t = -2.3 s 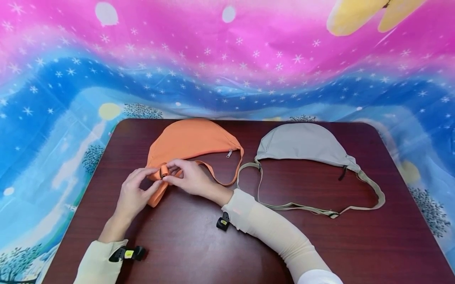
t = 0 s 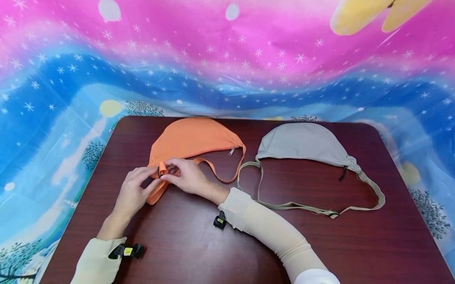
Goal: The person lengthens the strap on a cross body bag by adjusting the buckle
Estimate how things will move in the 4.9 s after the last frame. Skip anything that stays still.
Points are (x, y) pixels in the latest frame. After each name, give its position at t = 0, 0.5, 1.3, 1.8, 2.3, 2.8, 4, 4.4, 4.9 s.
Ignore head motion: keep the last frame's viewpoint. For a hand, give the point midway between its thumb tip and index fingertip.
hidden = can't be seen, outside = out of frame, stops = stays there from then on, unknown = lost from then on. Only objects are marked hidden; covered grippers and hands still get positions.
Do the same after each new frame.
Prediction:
right hand: (162, 173) (165, 174) (164, 177) (162, 178) (165, 174) (174, 178) (169, 179) (174, 180) (189, 192)

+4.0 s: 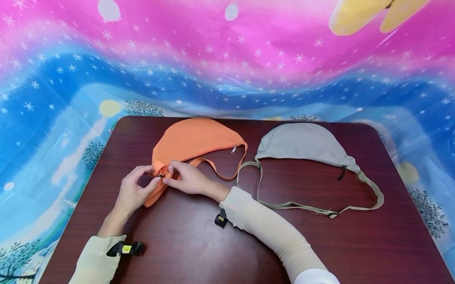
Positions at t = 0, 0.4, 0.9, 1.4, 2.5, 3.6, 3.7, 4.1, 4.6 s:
orange crossbody bag: (198, 139) (198, 139) (198, 139) (198, 139) (197, 140) (193, 137) (191, 137) (187, 136) (184, 135)
left hand: (158, 175) (156, 174) (155, 173) (157, 174) (157, 174) (148, 164) (147, 162) (143, 156) (139, 151)
right hand: (168, 179) (174, 180) (188, 192) (195, 192) (192, 225) (191, 231) (193, 232) (196, 230) (201, 240)

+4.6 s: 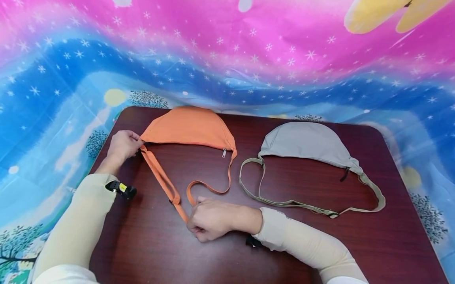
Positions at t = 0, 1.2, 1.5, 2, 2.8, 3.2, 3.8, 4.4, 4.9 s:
left hand: (143, 142) (144, 143) (144, 144) (143, 138) (216, 150) (262, 167) (317, 198) (323, 212) (317, 207)
right hand: (202, 233) (167, 217) (169, 217) (188, 202) (267, 194) (304, 201) (342, 204) (341, 213) (343, 216)

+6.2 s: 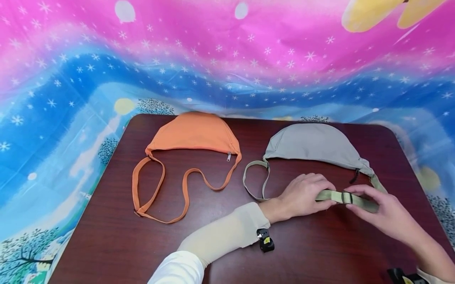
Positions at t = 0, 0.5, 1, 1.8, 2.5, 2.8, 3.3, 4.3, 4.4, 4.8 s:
left hand: (338, 198) (336, 196) (341, 195) (337, 191) (337, 192) (333, 191) (335, 188) (329, 190) (330, 189) (337, 187)
right hand: (349, 201) (352, 200) (348, 196) (349, 192) (344, 193) (344, 192) (347, 193) (350, 189) (350, 190) (346, 191)

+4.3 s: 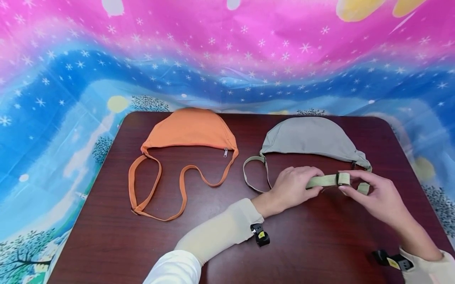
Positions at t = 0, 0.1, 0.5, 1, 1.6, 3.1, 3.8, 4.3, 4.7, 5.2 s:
left hand: (326, 184) (327, 183) (334, 180) (326, 181) (332, 179) (321, 178) (330, 178) (320, 181) (311, 182) (309, 179)

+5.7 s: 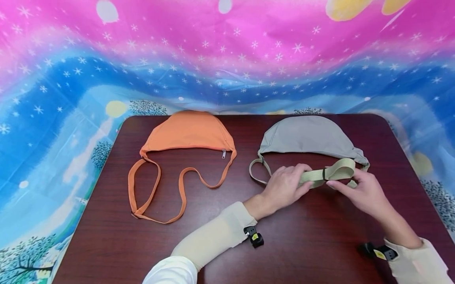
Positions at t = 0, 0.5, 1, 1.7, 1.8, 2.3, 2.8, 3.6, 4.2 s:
left hand: (315, 177) (320, 175) (321, 176) (320, 177) (320, 177) (321, 177) (322, 177) (315, 175) (304, 170)
right hand: (334, 180) (327, 179) (325, 180) (330, 175) (331, 174) (330, 177) (325, 178) (336, 176) (343, 173)

